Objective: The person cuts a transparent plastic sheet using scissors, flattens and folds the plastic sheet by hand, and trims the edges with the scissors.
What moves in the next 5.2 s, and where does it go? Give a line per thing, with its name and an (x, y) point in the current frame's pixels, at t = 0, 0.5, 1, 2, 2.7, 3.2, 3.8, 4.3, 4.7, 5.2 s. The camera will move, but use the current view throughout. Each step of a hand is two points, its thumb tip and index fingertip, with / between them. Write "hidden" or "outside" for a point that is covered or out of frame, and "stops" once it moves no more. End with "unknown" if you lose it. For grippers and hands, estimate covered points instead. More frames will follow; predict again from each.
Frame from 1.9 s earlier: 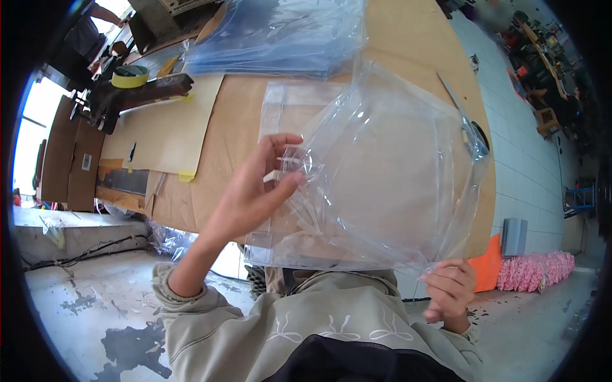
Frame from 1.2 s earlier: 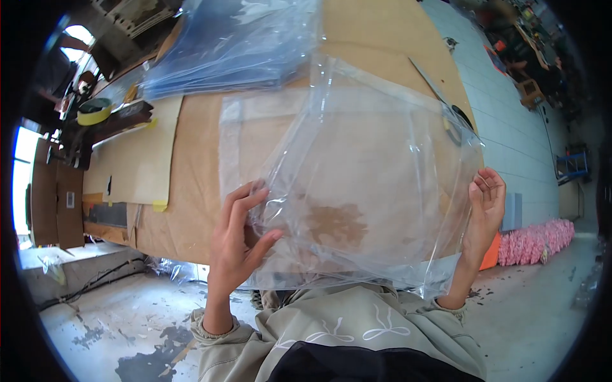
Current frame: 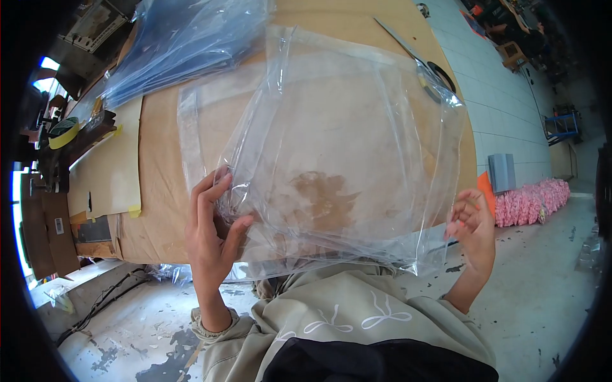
clear plastic bag: (342, 153) (347, 160) (340, 162) (381, 159) (380, 157) (377, 160) (366, 153) (364, 151) (364, 146) (361, 154)
left hand: (254, 215)/(225, 179) (250, 214)/(224, 181) (269, 238)/(167, 177) (329, 264)/(372, 247) (331, 257)/(381, 245) (322, 249)/(332, 249) (291, 232)/(271, 229) (279, 229)/(264, 222) (275, 230)/(264, 225) (273, 228)/(261, 221)
right hand: (450, 222)/(459, 195) (452, 235)/(452, 221) (444, 237)/(444, 213) (436, 234)/(441, 217) (428, 230)/(435, 213) (370, 274)/(366, 254) (366, 252)/(370, 220) (366, 250)/(365, 226) (363, 251)/(364, 226) (437, 189)/(446, 153)

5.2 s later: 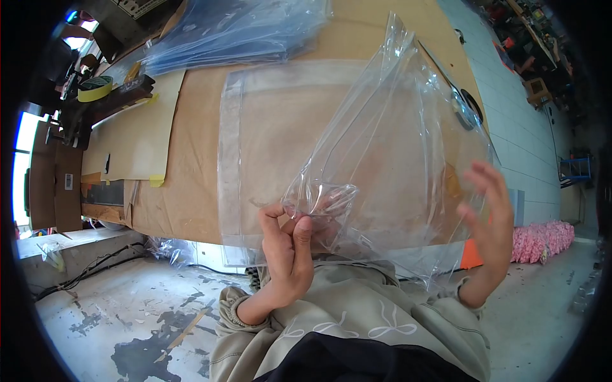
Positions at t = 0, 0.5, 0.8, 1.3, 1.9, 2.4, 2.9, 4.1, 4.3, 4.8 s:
clear plastic bag: (397, 162) (397, 162) (397, 167) (431, 158) (410, 165) (421, 196) (420, 181) (410, 177) (407, 180) (408, 173)
left hand: (303, 219)/(291, 210) (302, 220)/(289, 209) (295, 217)/(278, 200) (293, 215)/(262, 171) (397, 298)/(412, 260) (449, 304)/(446, 300) (450, 302)/(468, 293) (352, 269)/(371, 260) (346, 277)/(347, 257) (358, 279)/(355, 259)
right hand: (458, 206)/(469, 175) (485, 156)/(494, 140) (484, 152)/(488, 139) (526, 164)/(522, 162) (418, 292)/(424, 242) (399, 174)/(386, 123) (343, 106)/(344, 64) (408, 55)/(381, 32) (412, 57)/(381, 33) (418, 54)/(386, 33)

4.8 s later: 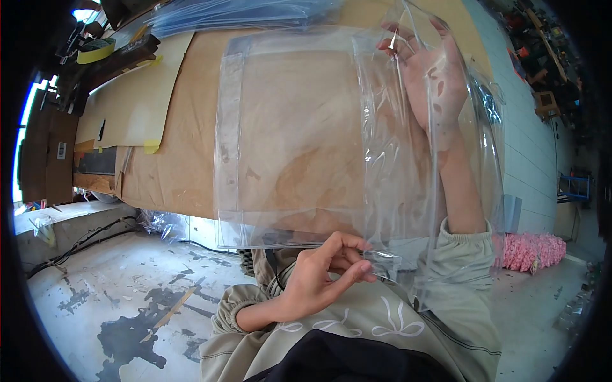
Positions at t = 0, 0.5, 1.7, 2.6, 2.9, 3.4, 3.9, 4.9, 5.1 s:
clear plastic bag: (432, 158) (430, 155) (436, 145) (436, 154) (436, 158) (437, 144) (428, 140) (423, 134) (419, 134)
left hand: (364, 268)/(362, 246) (402, 249)/(420, 216) (390, 118)/(383, 60) (357, 254)/(384, 190) (340, 235)/(361, 208) (341, 236)/(356, 211) (341, 235)/(350, 219) (348, 229)/(366, 221) (357, 232)/(383, 222)
right hand: (451, 39)/(419, 13) (365, 56)/(367, 31) (386, 57)/(388, 30) (372, 73)/(382, 37) (381, 82)/(390, 47) (425, 350)/(401, 328) (376, 193)/(356, 123) (367, 59)/(353, 39) (360, 58)/(356, 51)

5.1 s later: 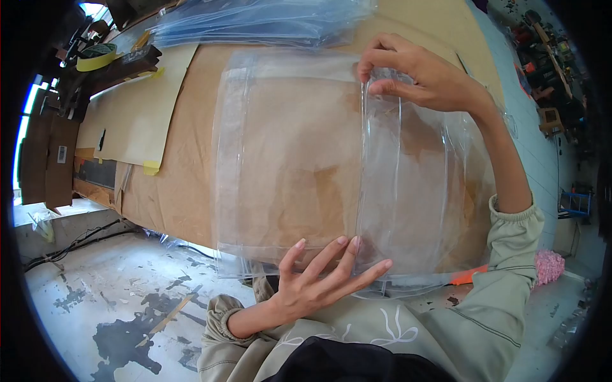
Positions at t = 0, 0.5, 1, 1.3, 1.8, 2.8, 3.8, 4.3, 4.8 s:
clear plastic bag: (430, 177) (428, 178) (429, 181) (428, 184) (433, 184) (488, 138) (402, 182) (399, 182) (396, 181)
left hand: (359, 266)/(386, 261) (361, 264)/(383, 251) (360, 270)/(380, 250) (357, 272)/(379, 249) (357, 270)/(378, 252) (372, 325)/(371, 264) (412, 292)/(432, 285) (419, 290)/(433, 283) (418, 293)/(432, 282)
right hand: (376, 90)/(371, 79) (385, 80)/(375, 77) (373, 76)/(375, 67) (374, 77)/(372, 68) (382, 81)/(375, 74) (577, 169)/(574, 164) (442, 293)/(444, 285) (441, 295)/(438, 291) (436, 296)/(439, 292)

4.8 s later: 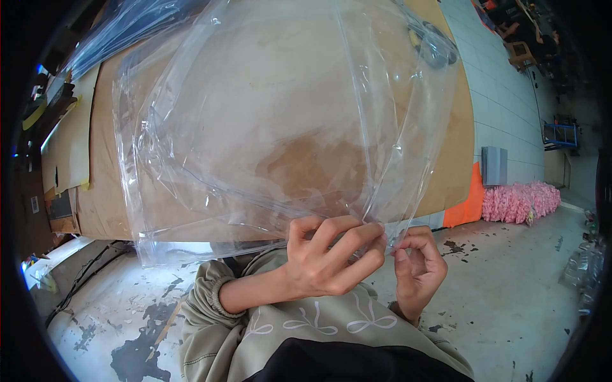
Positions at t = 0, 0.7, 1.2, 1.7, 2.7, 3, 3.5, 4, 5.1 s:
clear plastic bag: (298, 119) (295, 119) (300, 110) (297, 106) (297, 92) (295, 95) (293, 101) (251, 82) (248, 83)
left hand: (363, 251)/(377, 236) (366, 245)/(374, 240) (365, 243)/(374, 241) (354, 243)/(383, 196) (349, 234)/(380, 184) (347, 231)/(379, 185) (228, 209)/(163, 140) (203, 176)/(154, 144) (189, 173)/(188, 62)
right hand: (394, 253)/(397, 247) (405, 242)/(410, 238) (475, 175)/(479, 170) (406, 209)/(412, 207) (508, 100)/(504, 87) (440, 137)/(439, 143) (458, 149)/(462, 153) (250, 15)/(216, 5) (279, 13)/(262, 6)

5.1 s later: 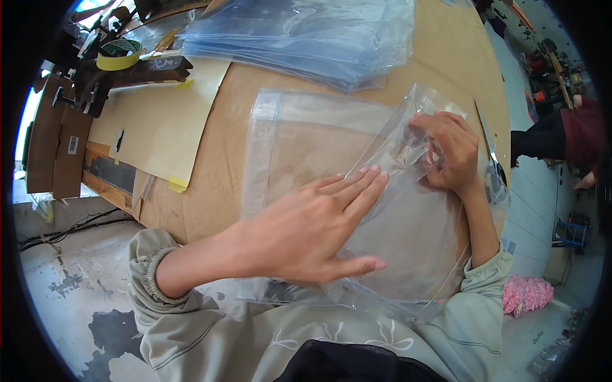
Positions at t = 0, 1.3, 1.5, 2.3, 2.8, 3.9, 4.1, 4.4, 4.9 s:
clear plastic bag: (411, 210) (396, 210) (398, 210) (398, 213) (395, 212) (400, 213) (400, 214) (403, 194) (344, 228)
left hand: (375, 264)/(386, 176) (328, 200)/(338, 151) (346, 190)/(360, 189) (337, 209)/(327, 213) (352, 289)/(344, 218) (311, 250)/(333, 236) (308, 231)/(327, 213) (315, 243)/(285, 170) (236, 184)/(230, 106)
right hand: (428, 143)/(423, 134) (446, 119)/(435, 118) (449, 123)/(436, 118) (422, 211)/(407, 205) (407, 186)/(397, 182) (418, 185)/(416, 185) (429, 166)/(432, 162) (452, 72)/(455, 82) (528, 182)/(516, 176)

